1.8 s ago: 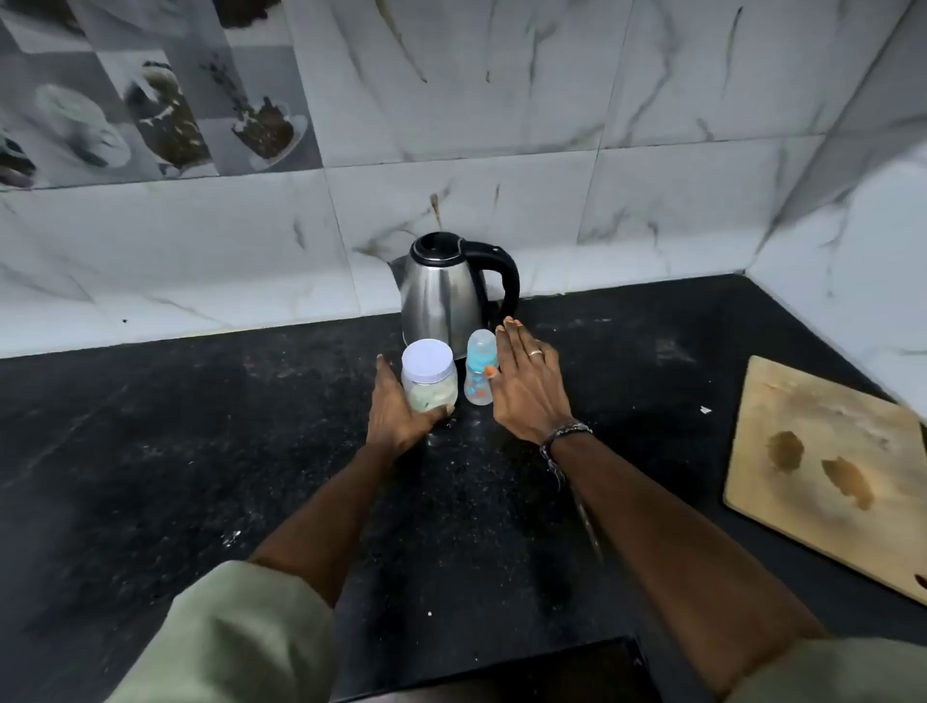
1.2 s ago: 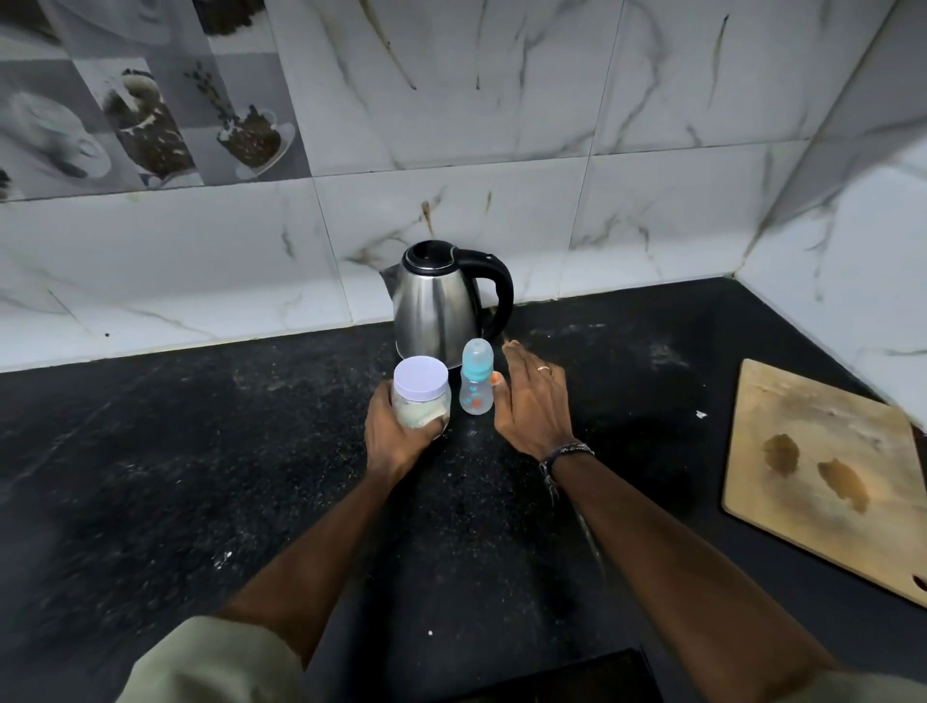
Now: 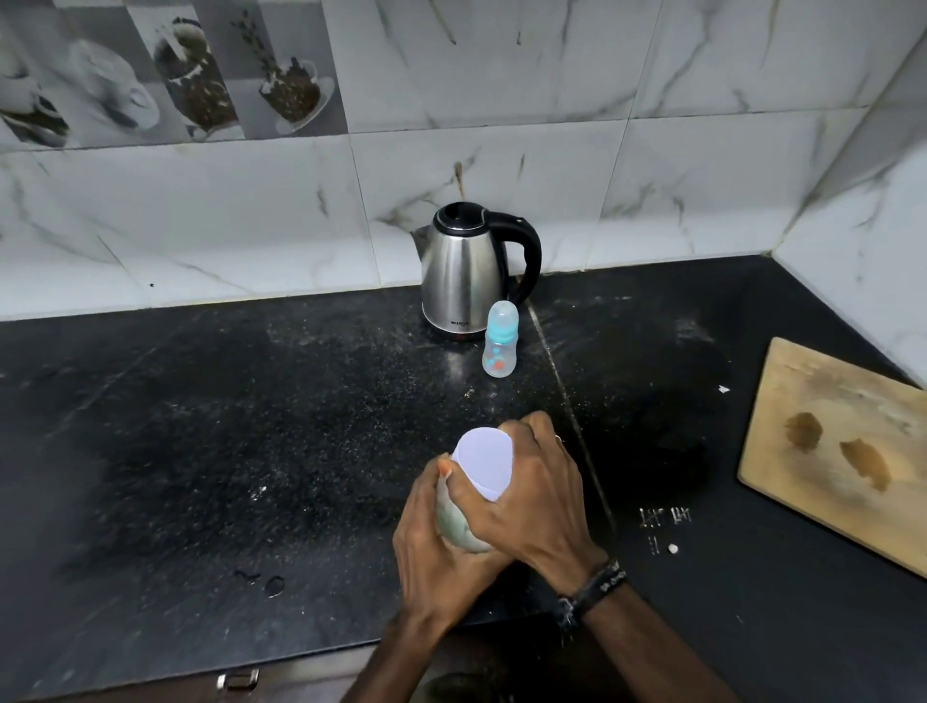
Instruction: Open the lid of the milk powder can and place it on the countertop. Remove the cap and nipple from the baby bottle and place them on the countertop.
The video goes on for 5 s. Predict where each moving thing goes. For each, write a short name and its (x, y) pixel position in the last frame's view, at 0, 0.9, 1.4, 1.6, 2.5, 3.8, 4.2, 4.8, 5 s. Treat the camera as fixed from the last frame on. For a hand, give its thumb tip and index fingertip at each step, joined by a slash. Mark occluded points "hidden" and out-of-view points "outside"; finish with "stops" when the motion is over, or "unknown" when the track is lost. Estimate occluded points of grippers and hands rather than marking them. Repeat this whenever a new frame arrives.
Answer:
clear milk powder jar: (463, 516) (464, 516) (457, 510) (454, 514) (429, 482) (404, 488) (403, 486) (397, 479) (397, 479)
round lavender jar lid: (484, 461) (466, 461) (455, 456) (462, 471) (470, 434) (469, 485) (470, 484) (471, 473) (471, 473)
left hand: (521, 536)/(456, 458) (501, 539)/(457, 477) (493, 527)/(447, 467) (494, 531)/(448, 456) (470, 515)/(415, 450) (443, 519)/(391, 458) (442, 518)/(369, 449) (499, 386)/(428, 332) (515, 363)/(462, 309)
right hand: (443, 470)/(497, 442) (430, 465)/(474, 430) (418, 462)/(465, 431) (469, 505)/(417, 457) (465, 464)/(451, 424) (466, 516)/(483, 496) (461, 503)/(477, 470) (535, 385)/(535, 398) (536, 342)/(536, 342)

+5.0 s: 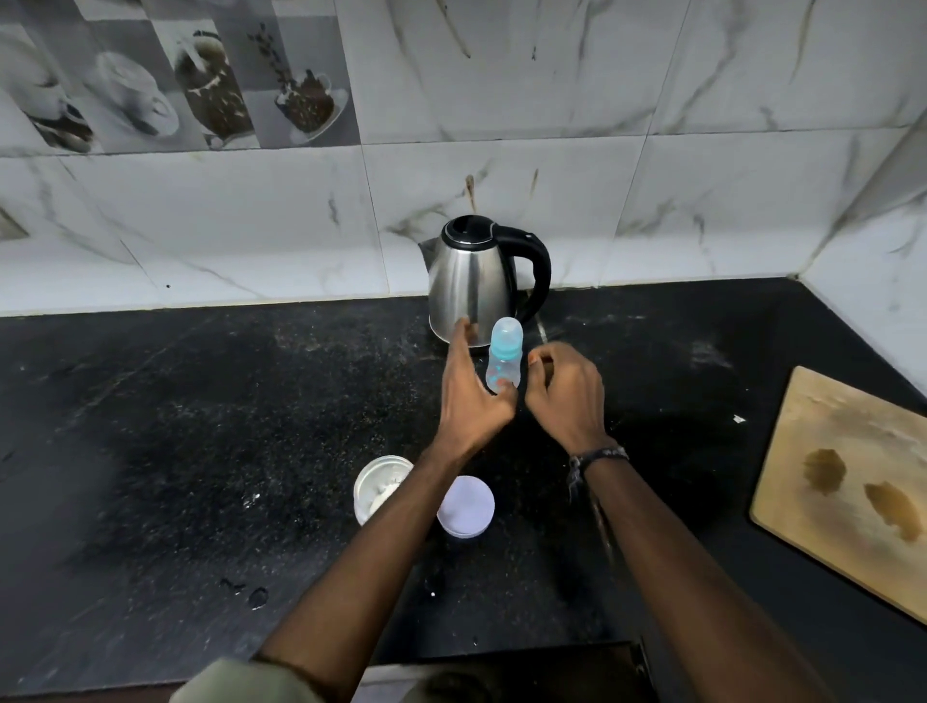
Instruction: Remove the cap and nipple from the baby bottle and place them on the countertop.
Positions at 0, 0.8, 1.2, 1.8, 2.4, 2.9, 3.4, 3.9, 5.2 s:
clear printed baby bottle: (503, 373) (500, 366) (501, 368) (535, 417) (521, 520) (491, 545) (472, 542) (476, 542) (461, 533)
clear domed bottle cap: (507, 332) (501, 330) (504, 331) (561, 355) (549, 450) (545, 474) (579, 411) (558, 451) (558, 452)
bottle nipple with blue ring: (505, 348) (494, 352) (499, 350) (547, 381) (525, 483) (506, 500) (488, 499) (486, 497) (480, 473)
left hand: (514, 384)/(462, 325) (514, 369)/(489, 344) (521, 373)/(498, 358) (561, 415)/(534, 394) (547, 526)/(517, 479) (526, 557)/(514, 511) (508, 549)/(480, 489) (512, 540)/(479, 486) (503, 535)/(459, 510)
right hand: (537, 363)/(537, 363) (480, 333)/(498, 316) (487, 342)/(501, 320) (536, 343)/(546, 343) (505, 435)/(561, 459) (519, 478)/(514, 449) (566, 430)/(576, 381) (555, 465)/(564, 422) (427, 451)/(493, 456)

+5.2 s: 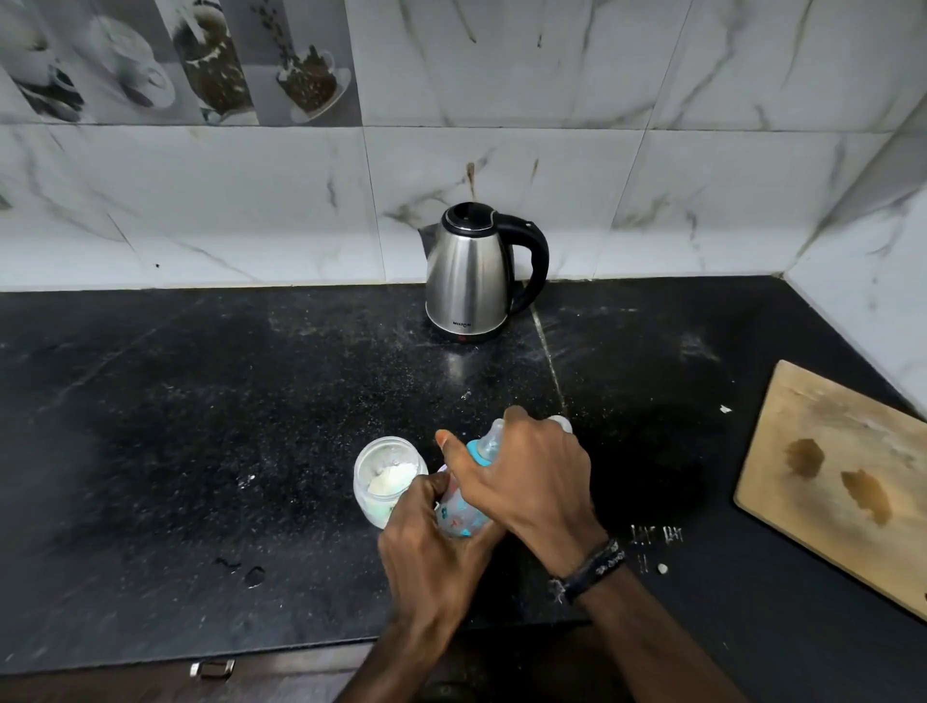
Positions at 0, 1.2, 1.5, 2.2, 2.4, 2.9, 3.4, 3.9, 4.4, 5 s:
clear printed baby bottle: (463, 509) (458, 506) (456, 506) (451, 514) (456, 514) (466, 498) (493, 497) (534, 478) (539, 478) (530, 488)
bottle nipple with blue ring: (485, 449) (480, 451) (473, 453) (479, 459) (482, 461) (506, 436) (590, 442) (573, 459) (566, 471) (565, 473)
left hand: (506, 510)/(461, 487) (500, 519)/(471, 474) (494, 517)/(466, 473) (482, 522)/(466, 481) (484, 528)/(468, 482) (500, 521)/(464, 473) (517, 514)/(489, 469) (550, 495)/(528, 452) (550, 497)/(534, 452) (557, 512)/(507, 440)
right hand: (435, 427)/(498, 433) (441, 467)/(465, 374) (440, 475)/(477, 353) (423, 481)/(493, 359) (434, 472)/(488, 370) (496, 470)/(525, 372) (571, 462)/(604, 395) (557, 483)/(586, 416) (556, 491)/(568, 427) (575, 495)/(583, 422)

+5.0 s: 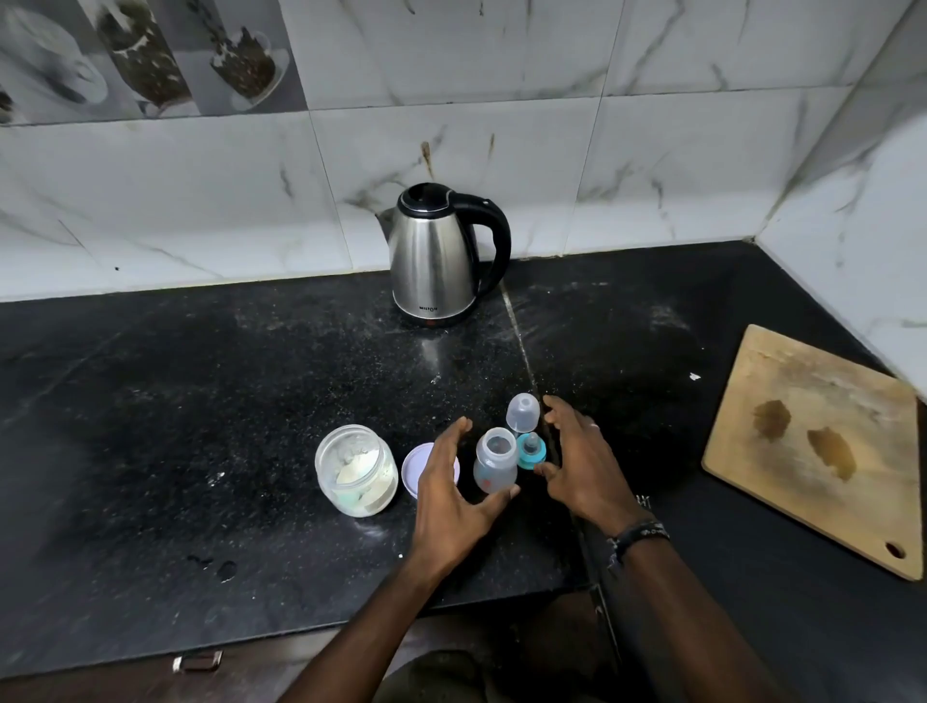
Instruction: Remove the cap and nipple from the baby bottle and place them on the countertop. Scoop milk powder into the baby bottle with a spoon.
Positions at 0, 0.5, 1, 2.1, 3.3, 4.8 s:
clear milk powder jar: (356, 471) (356, 471) (359, 470) (361, 445) (347, 434) (356, 440)
left hand: (518, 487)/(469, 421) (413, 451)/(332, 392) (401, 509)/(308, 438) (378, 470)/(346, 410) (376, 461)/(310, 399) (380, 467)/(323, 403)
right hand: (541, 470)/(546, 398) (476, 405)/(478, 380) (403, 405)/(395, 402) (382, 450)/(385, 438) (341, 438)/(354, 443) (368, 423)/(380, 436)

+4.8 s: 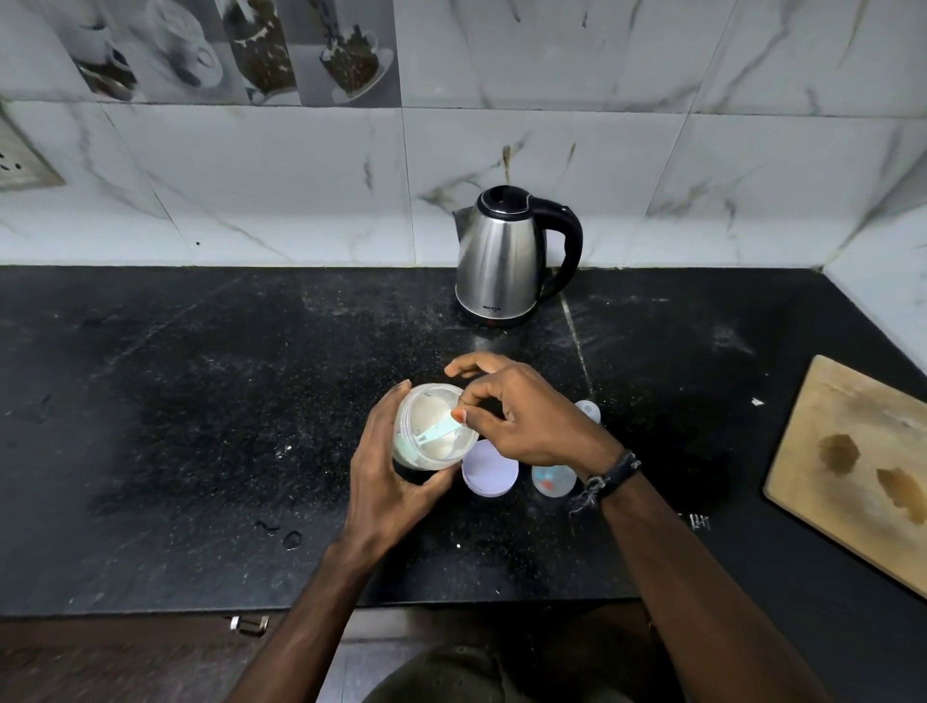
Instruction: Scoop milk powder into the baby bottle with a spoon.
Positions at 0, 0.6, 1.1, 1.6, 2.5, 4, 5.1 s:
clear milk powder jar: (433, 428) (420, 440) (420, 447) (419, 456) stops
clear printed baby bottle: (553, 477) (553, 477) (553, 477) (553, 477) (553, 477) (542, 449) (554, 465)
pale green measuring scoop: (437, 431) (437, 421) (452, 410) (461, 411) (566, 398) (577, 409) (566, 442)
left hand: (457, 456)/(408, 388) (449, 469)/(395, 402) (459, 480)/(404, 417) (458, 489)/(402, 429) (592, 494)/(515, 412) (558, 463)/(520, 418) (575, 482)/(543, 428)
right hand: (455, 411)/(465, 426) (473, 403)/(474, 421) (487, 398)/(480, 410) (498, 405)/(491, 420) (613, 401)/(596, 403) (626, 407)/(610, 412) (572, 444)/(583, 459)

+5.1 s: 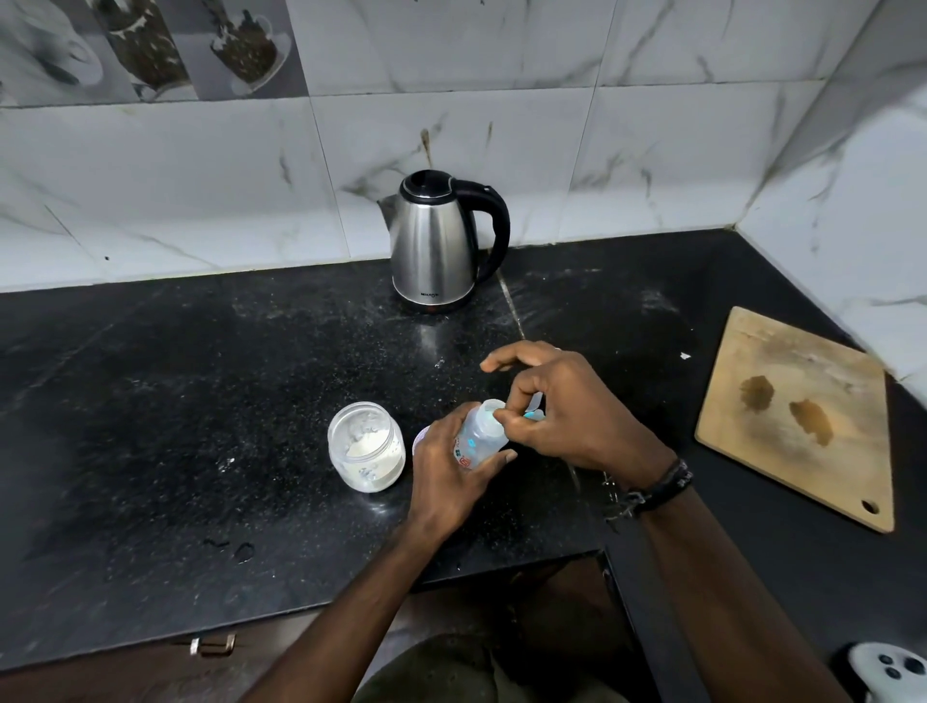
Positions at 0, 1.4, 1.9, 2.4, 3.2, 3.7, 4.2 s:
clear printed baby bottle: (481, 435) (493, 438) (500, 429) (505, 425) (504, 434) stops
pale green measuring scoop: (500, 413) (508, 417) (516, 408) (541, 366) (546, 359) (546, 352) (473, 356)
left hand: (516, 451)/(483, 403) (523, 453)/(497, 411) (531, 444)/(505, 398) (534, 441)/(506, 400) (532, 453)/(499, 415) (547, 456)/(485, 391) (440, 434)/(361, 379)
right hand: (506, 414)/(517, 427) (516, 409)/(535, 422) (527, 396)/(540, 406) (581, 356)/(572, 362) (588, 348)/(577, 358) (588, 345)/(577, 364) (516, 344)/(508, 365)

